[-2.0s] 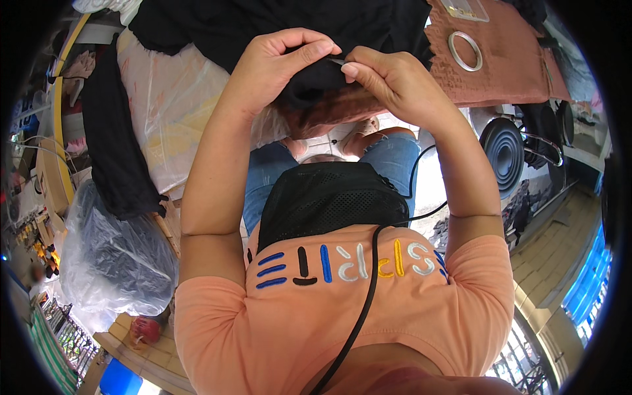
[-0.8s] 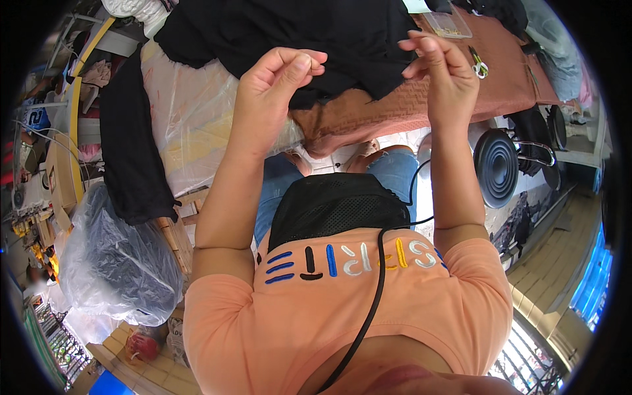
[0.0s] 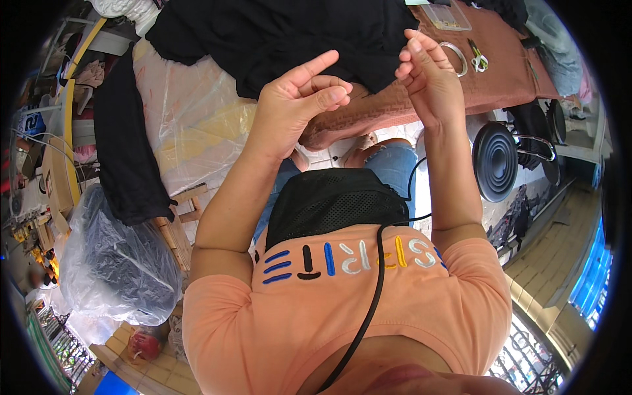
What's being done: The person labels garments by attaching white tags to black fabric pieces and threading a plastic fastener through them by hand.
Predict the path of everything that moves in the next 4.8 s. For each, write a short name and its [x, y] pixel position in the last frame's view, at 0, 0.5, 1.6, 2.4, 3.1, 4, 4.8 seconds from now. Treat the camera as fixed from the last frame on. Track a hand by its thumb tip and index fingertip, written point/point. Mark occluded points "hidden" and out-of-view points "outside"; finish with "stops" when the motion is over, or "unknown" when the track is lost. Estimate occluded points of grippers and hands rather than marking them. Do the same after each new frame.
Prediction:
thin needle with thread: hidden [358, 84] [352, 83] [355, 85] [350, 82] [354, 86] [469, 86]
left hand: [341, 89]/[342, 70] [342, 87]/[344, 82] [345, 92]/[339, 83] [346, 89]/[345, 79] [342, 92]/[342, 84] [342, 88]/[352, 87] [369, 114]/[378, 112]
right hand: [414, 47]/[404, 40] [367, 94]/[364, 78] [368, 93]/[361, 85] [356, 94]/[355, 86] [357, 76]/[358, 68] [361, 86]/[357, 72] [478, 90]/[473, 79]

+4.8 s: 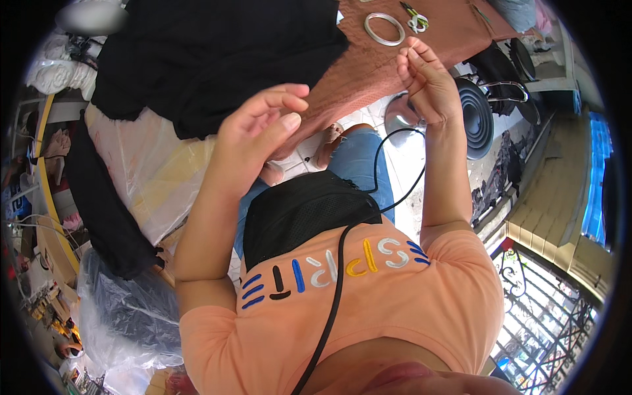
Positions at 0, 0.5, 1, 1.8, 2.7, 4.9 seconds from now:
black garment: [222, 59] [222, 59] [222, 59] [222, 59] [220, 54] [83, 187]
left hand: [284, 125]/[295, 119] outside outside [95, 333]/[92, 358] [174, 108]/[168, 96] unknown
right hand: [417, 53]/[410, 43] [452, 46]/[453, 42] [453, 35]/[455, 32] [433, 45]/[431, 44] [297, 64]/[300, 48] unknown

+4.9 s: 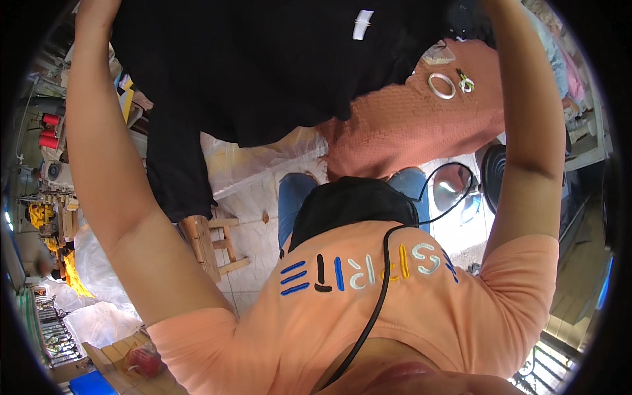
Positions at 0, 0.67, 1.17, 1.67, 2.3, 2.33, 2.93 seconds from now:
black garment: [276, 59] [316, 111] stops
small white tag strip: [362, 25] [361, 126] [361, 126] [358, 124] [359, 125] [358, 126] [432, 99]
right hand: outside [398, 99]/[408, 94] [376, 119]/[381, 115] [364, 136]/[369, 131] [371, 135]/[374, 126] [369, 137]/[372, 128] [437, 103]/[434, 109]

